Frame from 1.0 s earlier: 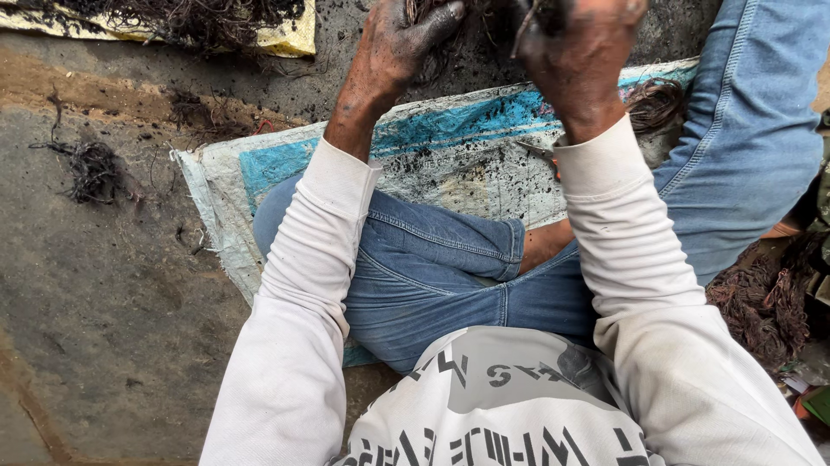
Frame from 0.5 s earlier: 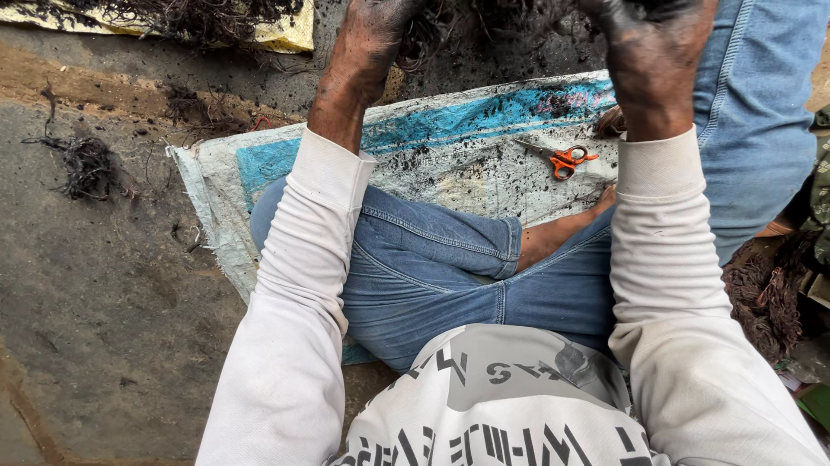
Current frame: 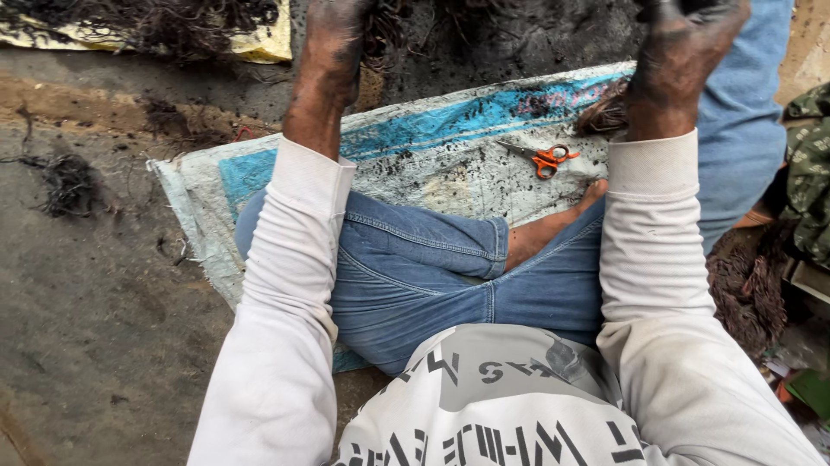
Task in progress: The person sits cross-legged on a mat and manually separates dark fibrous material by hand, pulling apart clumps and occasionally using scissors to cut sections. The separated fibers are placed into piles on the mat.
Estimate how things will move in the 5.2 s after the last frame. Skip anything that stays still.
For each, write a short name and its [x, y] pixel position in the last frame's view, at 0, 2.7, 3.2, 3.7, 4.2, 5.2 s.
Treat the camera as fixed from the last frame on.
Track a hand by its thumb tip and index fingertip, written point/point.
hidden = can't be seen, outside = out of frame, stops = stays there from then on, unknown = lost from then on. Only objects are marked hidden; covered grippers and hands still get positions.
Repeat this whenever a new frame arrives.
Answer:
tangled clump of dark fibers: [421, 19] [424, 20] [418, 30] [407, 50] [405, 60] [397, 87]
left hand: outside [391, 11]/outside [394, 6]/outside [356, 12]/[363, 11] [357, 24]/[364, 22] [371, 56]/[376, 50]

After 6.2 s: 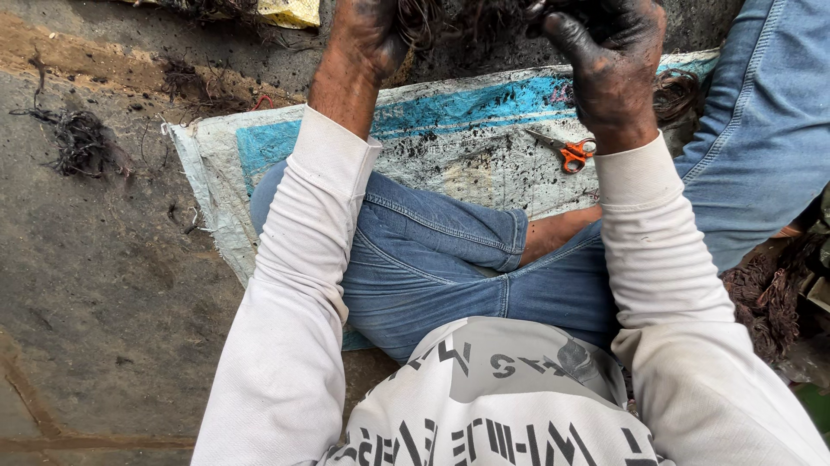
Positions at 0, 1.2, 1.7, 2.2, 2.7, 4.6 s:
tangled clump of dark fibers: [464, 23] [511, 42] [531, 42] [532, 44] [534, 52] [484, 8]
left hand: outside [478, 10]/[477, 1] [535, 46]/[517, 14] [504, 26]/[515, 16] [506, 32]/[505, 16] outside
right hand: [550, 20]/[550, 6] [601, 5]/[598, 11] [579, 3]/[571, 4] [591, 12]/[601, 11] [593, 35]/[590, 22] outside

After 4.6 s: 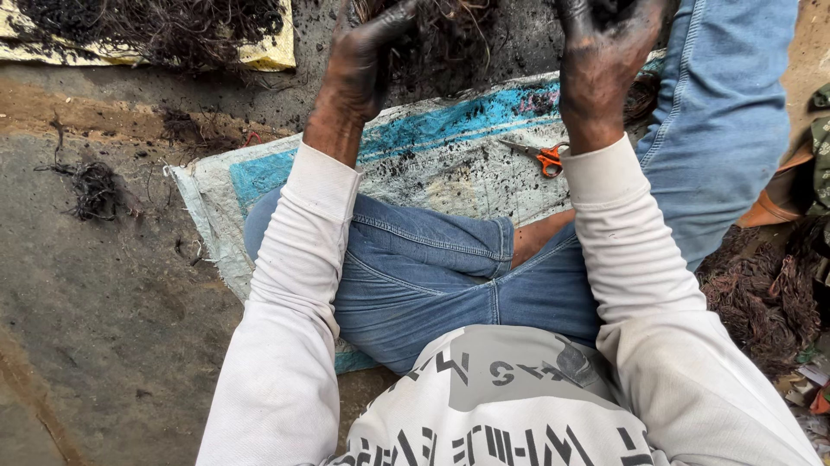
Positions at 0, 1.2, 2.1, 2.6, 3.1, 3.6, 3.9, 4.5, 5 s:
tangled clump of dark fibers: [447, 36] [433, 20] outside outside outside outside outside outside outside
left hand: [403, 18]/outside outside outside [375, 20]/outside outside outside outside outside outside

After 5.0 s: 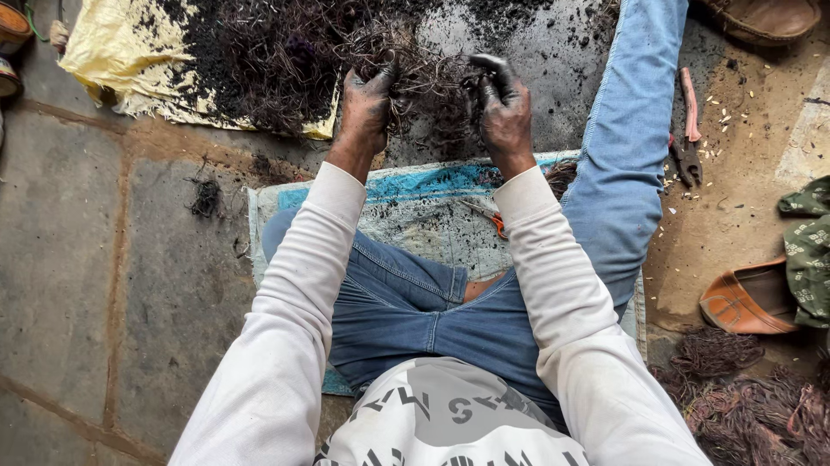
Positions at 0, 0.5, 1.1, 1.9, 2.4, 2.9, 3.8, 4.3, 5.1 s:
tangled clump of dark fibers: [421, 84] [431, 96] [437, 95] [434, 101] [433, 101] [427, 107] [429, 105] [426, 110] [416, 109]
left hand: [395, 64]/[354, 68] [410, 59]/[410, 66] [420, 81]/[428, 79] [402, 86]/[415, 88] [416, 89]/[426, 90] [391, 101]/[395, 102] [388, 98]/[401, 107] [388, 101]/[390, 98] [377, 97]/[388, 105]
right hand: [484, 80]/[472, 64] [476, 77]/[474, 77] [484, 73]/[477, 66] [478, 99]/[473, 89] [476, 95]/[473, 88] [516, 75]/[515, 61] [456, 135]/[459, 121] [486, 104]/[476, 102] [445, 131]/[449, 126]

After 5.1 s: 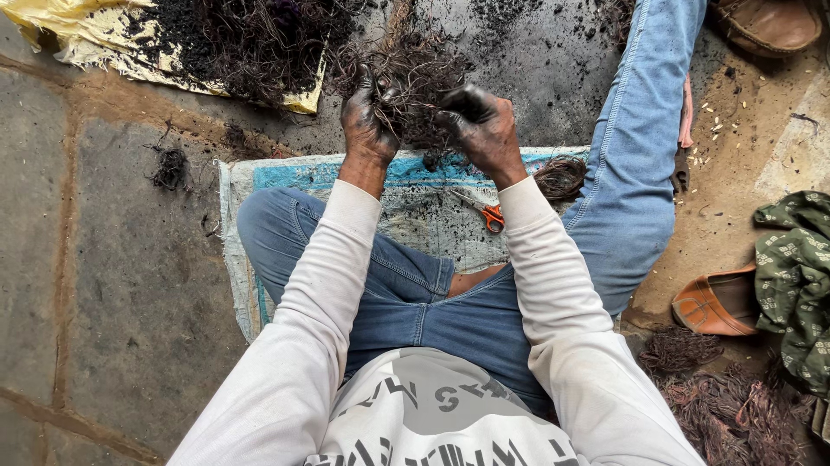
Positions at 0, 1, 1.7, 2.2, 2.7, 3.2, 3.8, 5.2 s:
tangled clump of dark fibers: [406, 88] [409, 88] [408, 90] [410, 86] [407, 85] [406, 86] [423, 99] [418, 97]
left hand: [363, 70]/[376, 80] [359, 71]/[366, 75] [356, 70]/[364, 75] [360, 74]/[371, 76] [352, 65]/[364, 71] [353, 67]/[361, 73] [392, 91]/[398, 92] [377, 97]/[384, 100]
right hand: [436, 115]/[441, 110] [457, 107]/[447, 109] [454, 103]/[452, 102] [461, 98]/[456, 95] [462, 97]/[460, 91] [455, 107]/[452, 100] [488, 90]/[484, 81] [464, 103]/[464, 105]

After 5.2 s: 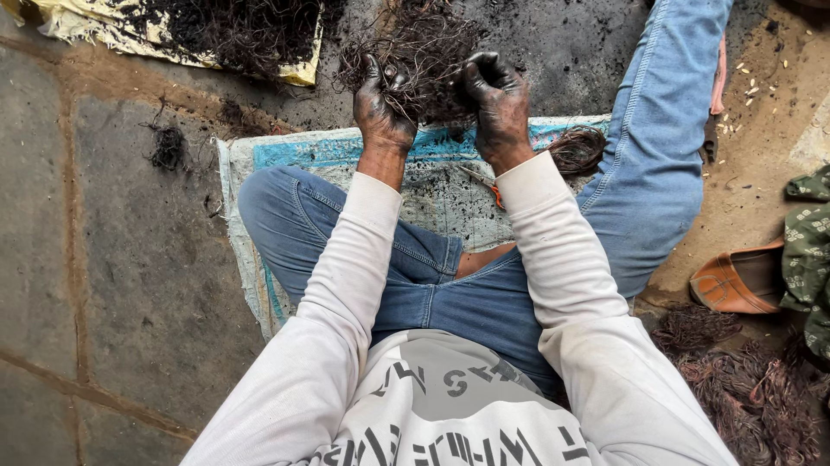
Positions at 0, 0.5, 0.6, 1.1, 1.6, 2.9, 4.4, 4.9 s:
left hand: [373, 63]/[382, 66] [364, 65]/[370, 68] [367, 58]/[375, 65] [366, 52]/[378, 61] [359, 50]/[379, 65] [362, 68]/[366, 67] [363, 52]/[375, 54] [388, 56]/[397, 47]
right hand: [468, 67]/[468, 69] [507, 49]/[506, 37] [480, 60]/[481, 44] [448, 86]/[451, 83] [446, 94]/[451, 82] [528, 43]/[513, 28] [466, 68]/[471, 67] [456, 84]/[454, 82]

